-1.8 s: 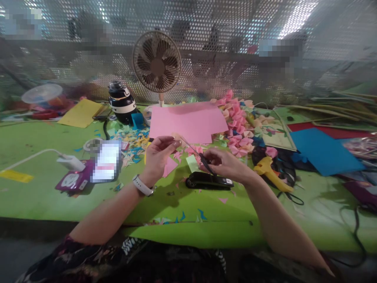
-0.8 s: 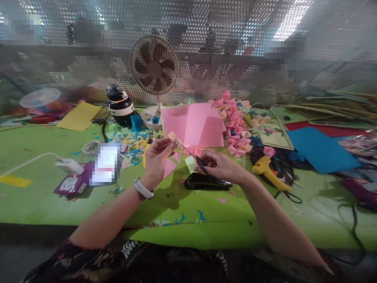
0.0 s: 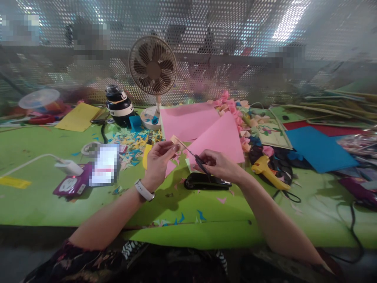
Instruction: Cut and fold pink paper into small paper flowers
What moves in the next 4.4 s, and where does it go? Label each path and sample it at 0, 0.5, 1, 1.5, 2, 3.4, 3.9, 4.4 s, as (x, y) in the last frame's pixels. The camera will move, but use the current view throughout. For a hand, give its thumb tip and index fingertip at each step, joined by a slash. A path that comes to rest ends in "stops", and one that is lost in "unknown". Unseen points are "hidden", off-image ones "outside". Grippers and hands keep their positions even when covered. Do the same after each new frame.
black-handled scissors: (196, 158) (196, 158) (197, 158) (196, 159) (196, 158) (197, 162) (224, 145) (187, 151)
small peach paper strip: (176, 141) (176, 142) (176, 141) (177, 142) (177, 143) (174, 156) hidden hidden
left hand: (179, 145)/(171, 144) (179, 147)/(172, 144) (178, 147)/(171, 144) (178, 147)/(171, 143) (179, 148)/(173, 144) (175, 146)/(178, 146) (182, 154)/(182, 148) (159, 140)/(159, 135)
right hand: (192, 168)/(198, 166) (194, 165)/(199, 166) (193, 167)/(201, 167) (194, 166)/(201, 167) (193, 166)/(201, 167) (191, 166)/(201, 169) (219, 150)/(226, 152) (187, 154)/(197, 160)

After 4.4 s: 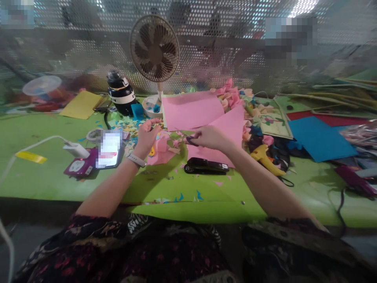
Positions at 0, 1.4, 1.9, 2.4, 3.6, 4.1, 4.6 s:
black-handled scissors: (187, 138) (163, 138) (172, 145) stops
large pink paper sheet: (223, 135) (221, 138) (222, 103) (207, 102) (189, 107) stops
left hand: (161, 126)/(161, 122) (182, 146)/(192, 142) (184, 145)/(188, 147) (183, 146)/(189, 145) (181, 120)/(178, 116) stops
right hand: (188, 140)/(197, 146) (233, 120)/(235, 123) (236, 96)/(241, 96) (208, 114)/(209, 111) (249, 128)/(245, 128) (237, 145)/(242, 133) (241, 125)/(249, 122)

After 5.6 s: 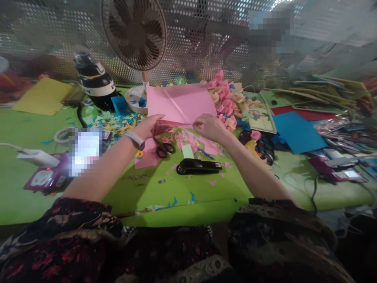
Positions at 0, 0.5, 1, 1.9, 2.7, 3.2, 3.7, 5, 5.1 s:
small peach paper strip: hidden hidden hidden (177, 125) (190, 145) (197, 135) (198, 136) (190, 138) (190, 143)
thin blue quilling tool: (206, 154) (200, 149) (207, 135) (204, 130) (205, 138) (211, 132) (214, 131) (201, 153) (206, 151)
left hand: (166, 115)/(166, 118) (180, 144)/(179, 141) (176, 137)/(175, 136) (179, 126)/(177, 123) (195, 147)/(192, 146) (188, 145)/(190, 136) (194, 149)/(191, 148) (190, 140)/(189, 142) (192, 141)/(190, 144)
right hand: (196, 126)/(193, 127) (205, 153)/(203, 149) (207, 142)/(206, 138) (200, 134)/(201, 133) (192, 141)/(192, 139) (198, 133)/(200, 135) (199, 132)/(202, 134) (190, 150)/(186, 147) (193, 147)/(190, 140)

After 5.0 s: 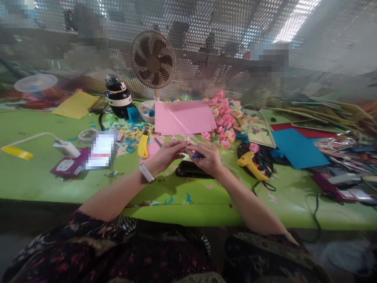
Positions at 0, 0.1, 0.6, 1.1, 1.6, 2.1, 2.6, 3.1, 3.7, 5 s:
small peach paper strip: (188, 142) (188, 146) (190, 144) (196, 141) (188, 140) (188, 141) (188, 143) (188, 143) (185, 138) (186, 135)
thin blue quilling tool: (198, 156) (202, 155) (203, 145) (211, 142) (201, 147) stops
left hand: (189, 143)/(188, 146) (190, 144)/(189, 148) (193, 150)/(192, 153) (193, 150)/(193, 150) (187, 143)/(187, 141) (188, 144)/(187, 143) (188, 143)/(187, 144) (189, 144)/(187, 143) (184, 138)/(180, 143) (186, 140)/(183, 140)
right hand: (188, 152)/(185, 150) (191, 149)/(189, 143) (191, 143)/(191, 141) (200, 136)/(200, 139) (191, 141)/(196, 150) (190, 142)/(195, 153) (190, 144)/(198, 155) (189, 146)/(198, 156) (187, 146)/(186, 143) (190, 145)/(187, 145)

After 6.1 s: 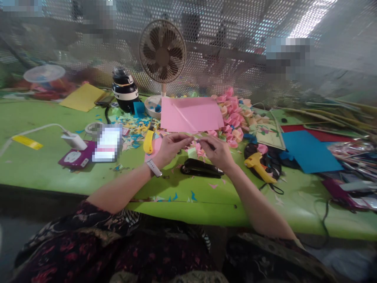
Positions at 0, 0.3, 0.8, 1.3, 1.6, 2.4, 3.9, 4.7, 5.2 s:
left hand: (195, 139)/(191, 139) (195, 140)/(191, 142) (195, 140)/(191, 143) (193, 138)/(190, 137) (194, 139)/(191, 137) (193, 136)/(188, 138) (193, 136)/(188, 137) (191, 133)/(186, 136) (189, 130)/(187, 136)
right hand: (200, 142)/(195, 143) (199, 143)/(197, 147) (197, 145)/(196, 148) (197, 142)/(192, 142) (196, 144)/(192, 145) (193, 146)/(191, 143) (193, 146)/(191, 142) (197, 142)/(192, 146) (201, 139)/(200, 143)

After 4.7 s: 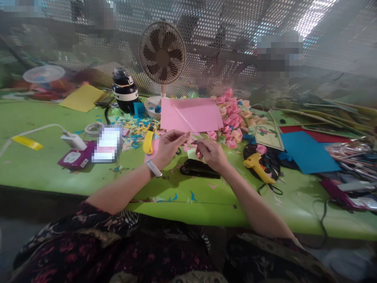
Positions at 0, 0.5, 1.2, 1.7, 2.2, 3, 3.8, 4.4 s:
small peach paper strip: (192, 138) (193, 137) (192, 147) (201, 140) (196, 138) stops
thin blue quilling tool: (203, 145) (207, 139) (210, 140) (216, 137) (209, 146) stops
left hand: (190, 133)/(186, 136) (188, 130)/(187, 137) (193, 138)/(196, 139) (199, 145)/(198, 144) (195, 140)/(195, 139) stops
right hand: (197, 143)/(192, 146) (200, 140)/(199, 143) (199, 142)/(202, 145) (206, 134)/(209, 139) (200, 140)/(203, 151) (197, 142)/(196, 153) stops

